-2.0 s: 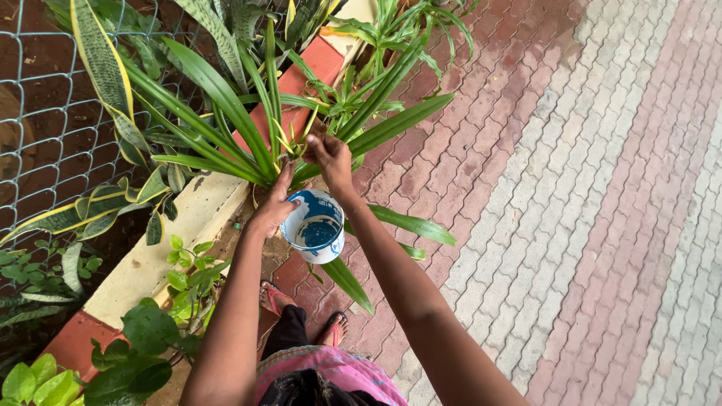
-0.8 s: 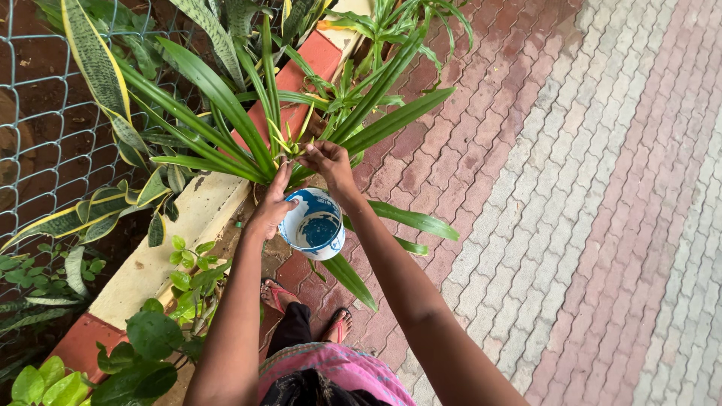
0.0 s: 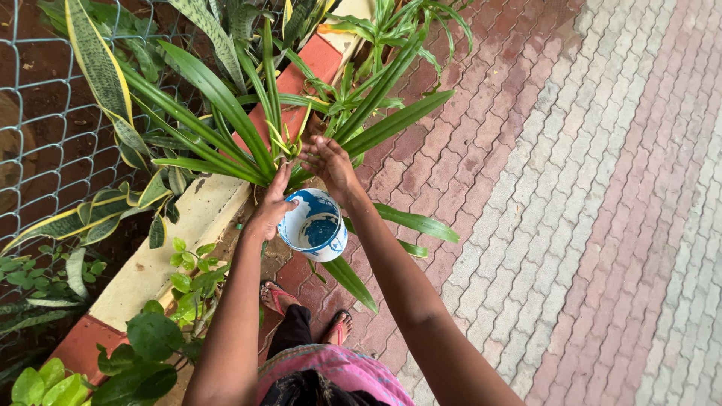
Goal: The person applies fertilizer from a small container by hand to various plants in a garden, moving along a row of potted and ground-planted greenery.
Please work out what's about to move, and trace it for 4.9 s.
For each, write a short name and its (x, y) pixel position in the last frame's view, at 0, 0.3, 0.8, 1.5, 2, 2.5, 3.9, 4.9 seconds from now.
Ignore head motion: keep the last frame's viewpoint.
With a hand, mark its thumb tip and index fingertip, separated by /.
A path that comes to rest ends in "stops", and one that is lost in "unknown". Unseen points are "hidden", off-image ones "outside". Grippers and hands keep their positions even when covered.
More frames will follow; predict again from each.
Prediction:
small blue and white plastic tub: (312, 223) (311, 225) (307, 242) (300, 397) outside outside hidden hidden
left hand: (297, 203)/(283, 158) (296, 205)/(283, 159) (288, 229)/(267, 186) (270, 397)/(264, 381) outside outside unknown
right hand: (320, 139)/(311, 139) (328, 138)/(316, 134) (301, 169)/(291, 170) (281, 329)/(267, 329) outside outside unknown

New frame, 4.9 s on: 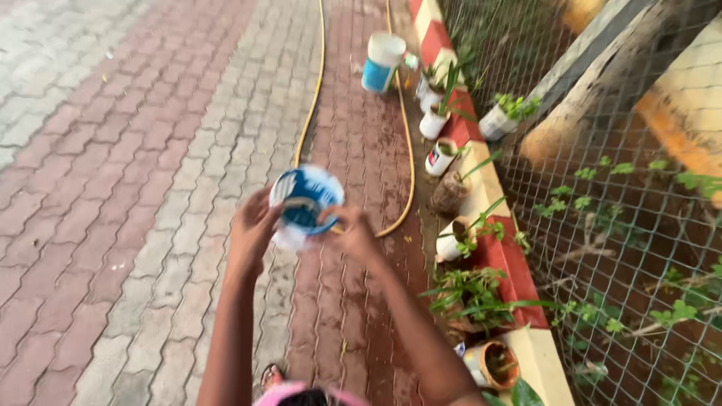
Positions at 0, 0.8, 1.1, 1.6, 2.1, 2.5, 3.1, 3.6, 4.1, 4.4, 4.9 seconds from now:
small blue and white plastic tub: (305, 208) (356, 22) outside outside outside outside (402, 1) (387, 47) (387, 48) (392, 26) outside
left hand: (281, 204)/(275, 187) (342, 17)/(338, 14) outside outside outside outside outside (392, 8)/(391, 16) (389, 13)/(388, 20) outside/(387, 3) outside
right hand: (309, 235)/(321, 216) (355, 41)/(363, 32) (355, 13)/(363, 6) outside outside outside (397, 0)/(403, 4) (389, 43)/(394, 51) (385, 46)/(389, 51) (391, 29)/(397, 27) outside

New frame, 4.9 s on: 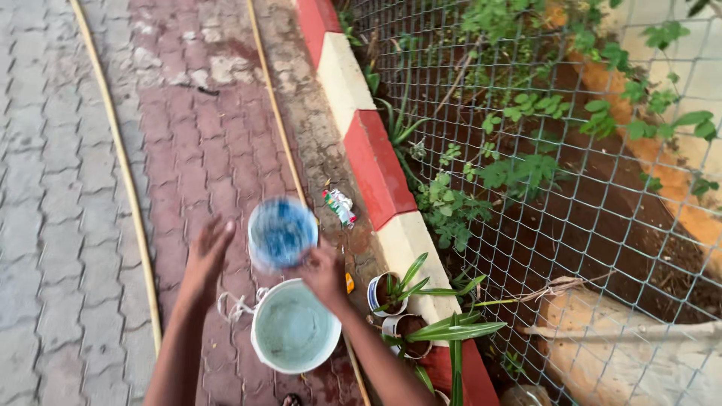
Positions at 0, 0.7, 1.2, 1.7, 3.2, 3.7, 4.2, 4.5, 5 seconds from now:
small blue and white plastic tub: (282, 235) (120, 85) outside outside outside outside outside outside outside
left hand: (230, 233)/(218, 220) (105, 100)/(111, 81) outside outside outside outside outside outside outside
right hand: (290, 270)/(302, 261) (132, 109)/(136, 95) outside outside outside outside outside outside outside

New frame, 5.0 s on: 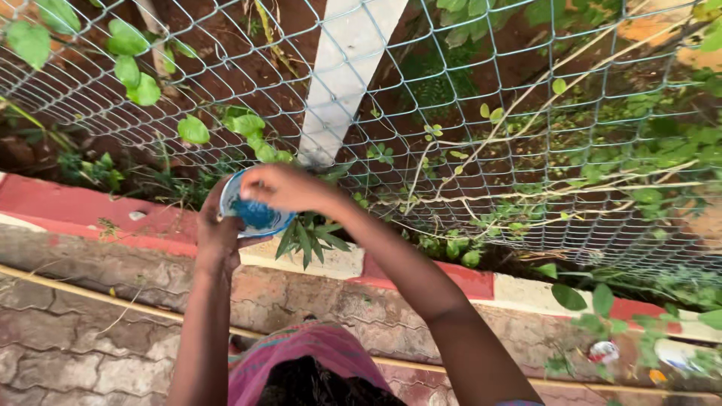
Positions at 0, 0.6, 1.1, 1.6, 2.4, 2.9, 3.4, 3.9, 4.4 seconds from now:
small blue and white plastic tub: (257, 204) (257, 196) (221, 199) (266, 204) (230, 212) (265, 218) (243, 220) (200, 248) (76, 292)
left hand: (243, 226)/(233, 180) (240, 215)/(236, 170) (203, 222)/(196, 171) (244, 221)/(242, 171) (214, 236)/(204, 184) (246, 236)/(238, 185) (230, 243)/(215, 197) (189, 275)/(162, 229) (53, 331)/(8, 281)
right hand: (250, 197)/(246, 196) (305, 89)/(305, 101) (307, 149)/(306, 131) (256, 206)/(258, 209) (299, 131)/(296, 120) (254, 211)/(258, 212) (354, 66)/(363, 84) (222, 168)/(218, 158) (104, 260)/(61, 244)

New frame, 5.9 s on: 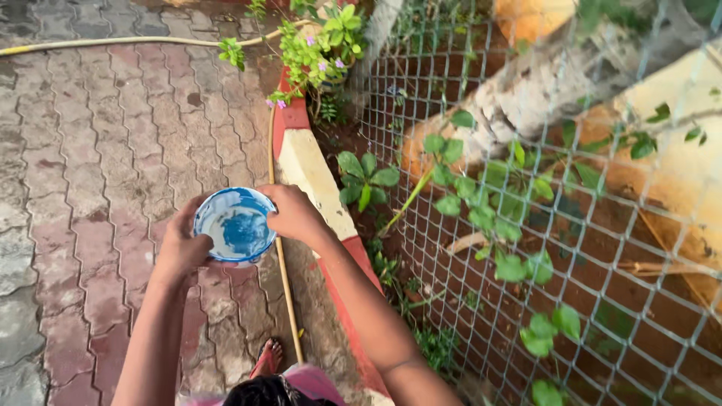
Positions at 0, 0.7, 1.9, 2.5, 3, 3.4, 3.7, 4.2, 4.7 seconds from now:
small blue and white plastic tub: (236, 226) (121, 46) outside outside outside outside outside outside outside
left hand: (206, 240)/(216, 195) (88, 50)/(103, 12) outside outside outside outside outside outside outside
right hand: (272, 210)/(255, 191) (160, 39)/(146, 16) outside outside outside outside outside outside outside

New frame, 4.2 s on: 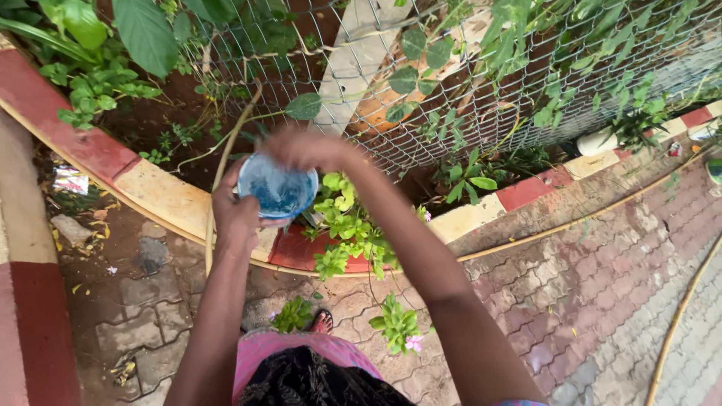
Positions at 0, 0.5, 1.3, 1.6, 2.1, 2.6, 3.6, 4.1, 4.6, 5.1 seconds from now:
small blue and white plastic tub: (276, 187) (241, 188) (319, 209) (304, 210) (329, 209) (346, 212) (328, 218) (265, 219) (257, 226) (292, 222)
left hand: (254, 206)/(249, 160) (224, 213)/(209, 164) (298, 222)/(299, 177) (284, 224)/(281, 180) (309, 215)/(310, 172) (326, 224)/(330, 182) (306, 231)/(307, 185) (244, 242)/(237, 194) (236, 248)/(225, 200) (268, 239)/(267, 194)
right hand: (279, 154)/(268, 152) (339, 59)/(337, 61) (368, 140)/(355, 145) (399, 102)/(396, 116) (327, 213)/(325, 209) (444, 138)/(440, 156) (306, 224)/(307, 218) (321, 70)/(316, 49) (275, 185)/(260, 178) (355, 143)/(340, 135)

